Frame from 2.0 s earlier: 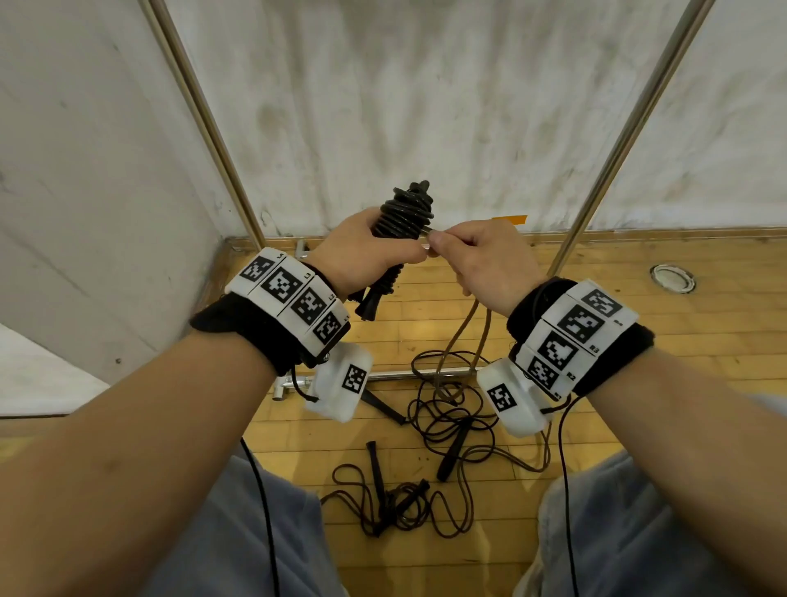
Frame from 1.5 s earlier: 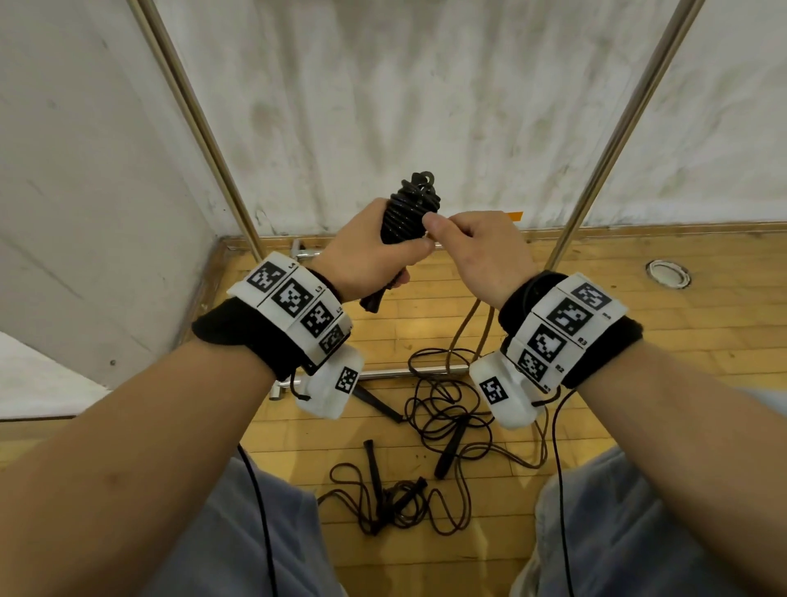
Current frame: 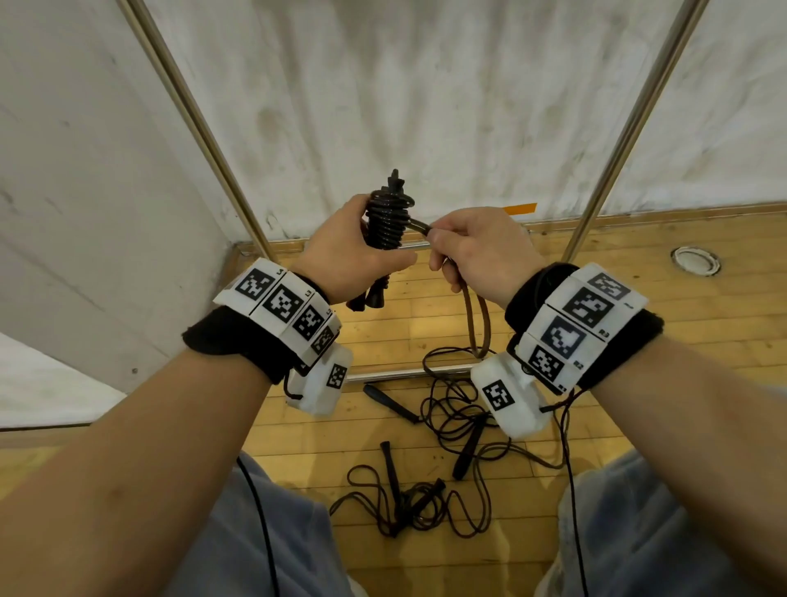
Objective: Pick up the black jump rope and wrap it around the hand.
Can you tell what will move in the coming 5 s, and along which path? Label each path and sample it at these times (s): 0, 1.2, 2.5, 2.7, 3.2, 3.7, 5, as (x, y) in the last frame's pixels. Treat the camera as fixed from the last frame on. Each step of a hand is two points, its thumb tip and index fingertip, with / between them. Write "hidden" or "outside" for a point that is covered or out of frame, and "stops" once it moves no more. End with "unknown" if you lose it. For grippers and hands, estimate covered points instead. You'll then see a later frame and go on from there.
coiled black jump rope: (386, 228) (417, 225) (423, 231) (415, 220) (421, 219) (415, 212) (423, 221)
left hand: (417, 247)/(393, 202) (425, 252)/(424, 211) (443, 262)/(430, 234) (437, 249)/(425, 215) (428, 230)/(411, 206) (416, 215)/(394, 193) (439, 239)/(436, 210)
right hand: (432, 231)/(421, 241) (450, 215)/(436, 225) (444, 245)/(430, 254) (438, 230)/(429, 252) (432, 246)/(426, 265) (436, 235)/(429, 245) (446, 229)/(438, 239)

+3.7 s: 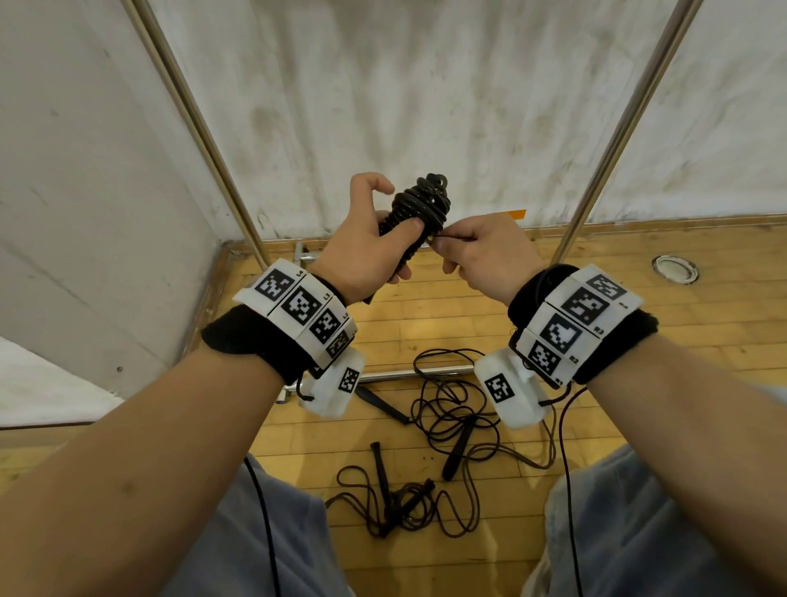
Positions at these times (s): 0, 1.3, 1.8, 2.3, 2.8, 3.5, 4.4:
coiled black jump rope: (413, 213) (421, 222) (396, 210) (414, 210) (412, 216) (420, 221) (417, 215)
left hand: (414, 215)/(394, 194) (438, 239)/(435, 211) (413, 216)/(394, 195) (422, 218)/(410, 176) (434, 224)/(417, 192) (438, 222)/(438, 209) (427, 215)/(435, 199)
right hand: (433, 236)/(427, 246) (443, 230)/(435, 239) (426, 235)/(415, 252) (430, 226)/(422, 242) (429, 221)/(421, 241) (442, 224)/(445, 220) (439, 224)/(441, 220)

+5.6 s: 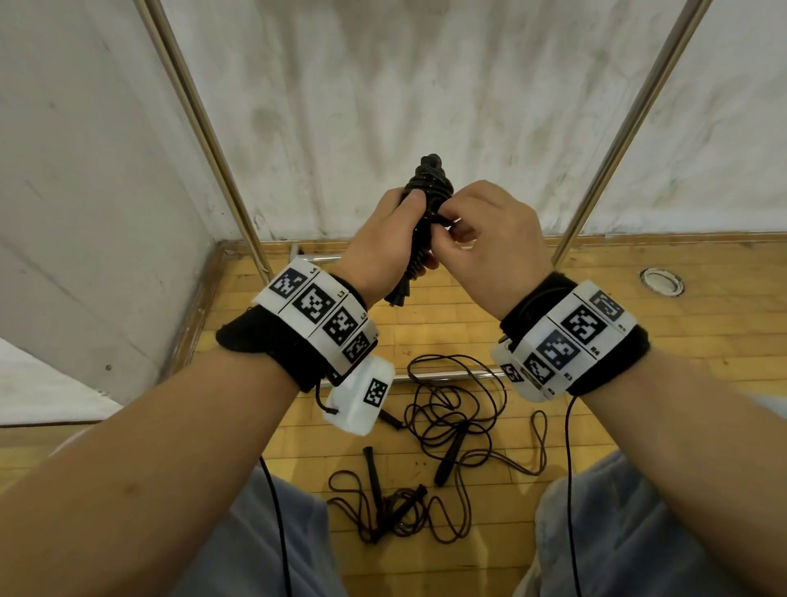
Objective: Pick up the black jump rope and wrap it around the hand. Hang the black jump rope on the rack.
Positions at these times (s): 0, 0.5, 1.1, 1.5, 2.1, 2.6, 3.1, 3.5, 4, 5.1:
coiled black jump rope: (423, 227) (434, 195) (413, 218) (412, 250) (398, 258) (397, 261) (408, 274) (434, 241) outside outside
left hand: (418, 190)/(431, 205) (430, 193)/(434, 178) (451, 199)/(440, 223) (426, 189)/(431, 225) (433, 200)/(418, 208) (420, 198)/(415, 219) (434, 214)/(432, 203) (465, 169)/(462, 169) outside outside
right hand: (437, 221)/(434, 221) (465, 206)/(456, 225) (446, 215)/(438, 233) (462, 212)/(459, 227) (456, 207)/(437, 216) (470, 201)/(456, 212) (467, 187)/(455, 184) (506, 111)/(486, 112) outside outside

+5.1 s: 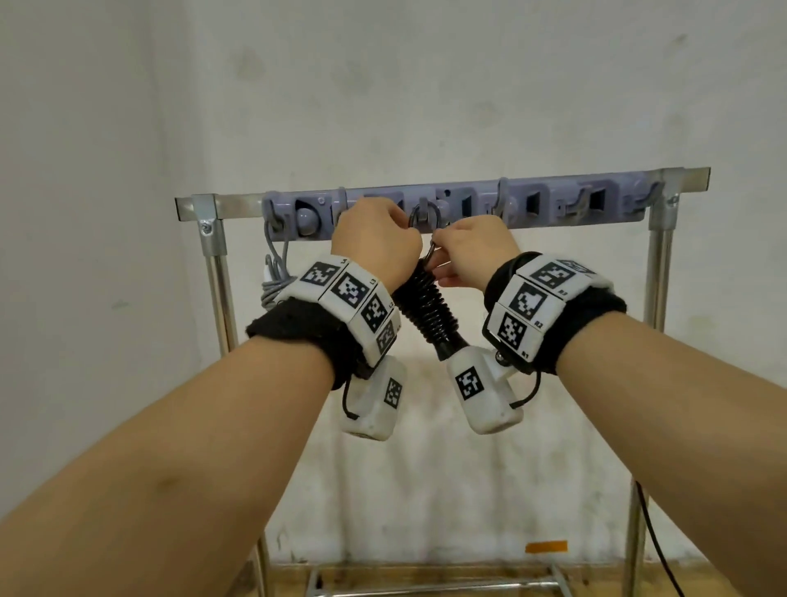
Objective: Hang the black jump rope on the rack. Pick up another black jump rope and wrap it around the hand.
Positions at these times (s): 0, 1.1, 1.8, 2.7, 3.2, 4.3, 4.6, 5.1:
left hand: (402, 226)/(410, 223) outside outside outside outside outside (395, 565)/(410, 589) outside
right hand: (436, 236)/(428, 250) outside outside outside (486, 547)/(472, 559) outside outside outside

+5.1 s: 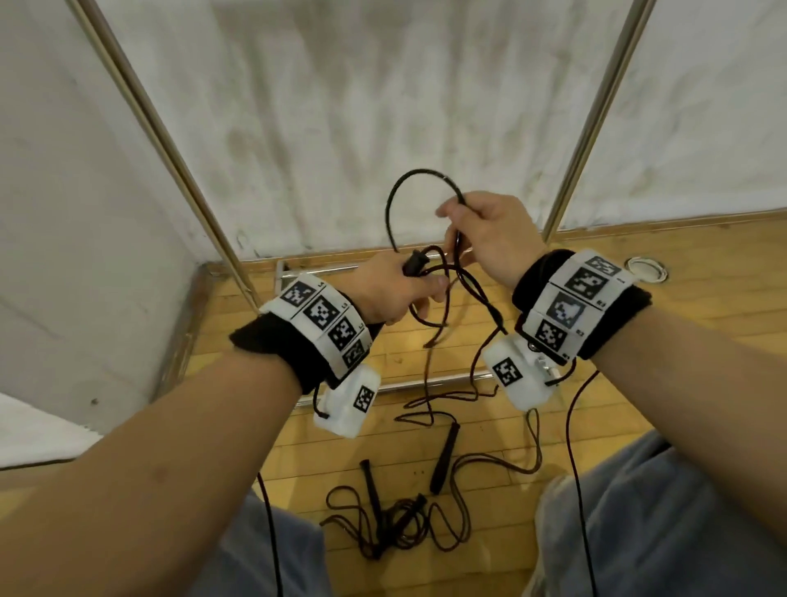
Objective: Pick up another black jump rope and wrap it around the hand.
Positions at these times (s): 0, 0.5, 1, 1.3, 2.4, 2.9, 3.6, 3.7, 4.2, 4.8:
black jump rope: (448, 295) (442, 286) (418, 288) (407, 271) (394, 305) (420, 310) (401, 317) (409, 311) (388, 307) (409, 265)
left hand: (445, 277)/(436, 300) (377, 237)/(376, 256) (401, 201)/(409, 229) (383, 202)/(374, 230) (363, 173)/(376, 199) (423, 281)/(416, 293) (412, 280)/(412, 277) (415, 289)/(415, 292) (406, 216)/(400, 230) (410, 288)/(396, 273)
right hand: (449, 203)/(434, 217) (571, 136)/(551, 152) (429, 233)/(437, 233) (452, 192)/(451, 214) (388, 291)/(388, 306) (453, 206)/(445, 220) (449, 197)/(437, 208) (468, 175)/(456, 183) (387, 295)/(390, 299) (422, 238)/(422, 251)

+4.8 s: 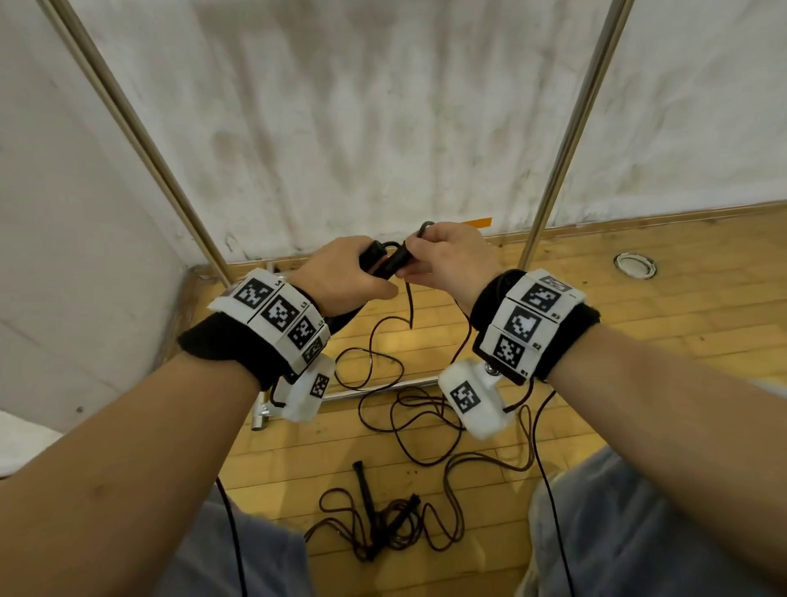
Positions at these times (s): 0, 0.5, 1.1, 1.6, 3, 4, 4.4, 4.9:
black jump rope: (391, 265) (389, 261) (390, 241) (391, 230) (302, 171) (408, 292) (414, 235) (352, 205)
left hand: (396, 287)/(381, 273) (382, 282)/(383, 273) (392, 277)/(382, 256) (382, 263)/(371, 237) (326, 178)/(328, 181) (379, 309)/(389, 297) (403, 273)/(409, 252) (362, 232)/(352, 215)
right hand: (407, 237)/(406, 250) (403, 219)/(400, 250) (426, 186)/(439, 222) (441, 174)/(450, 220) (353, 284)/(359, 318) (395, 236)/(427, 247) (435, 224)/(433, 240) (368, 268)/(380, 294)

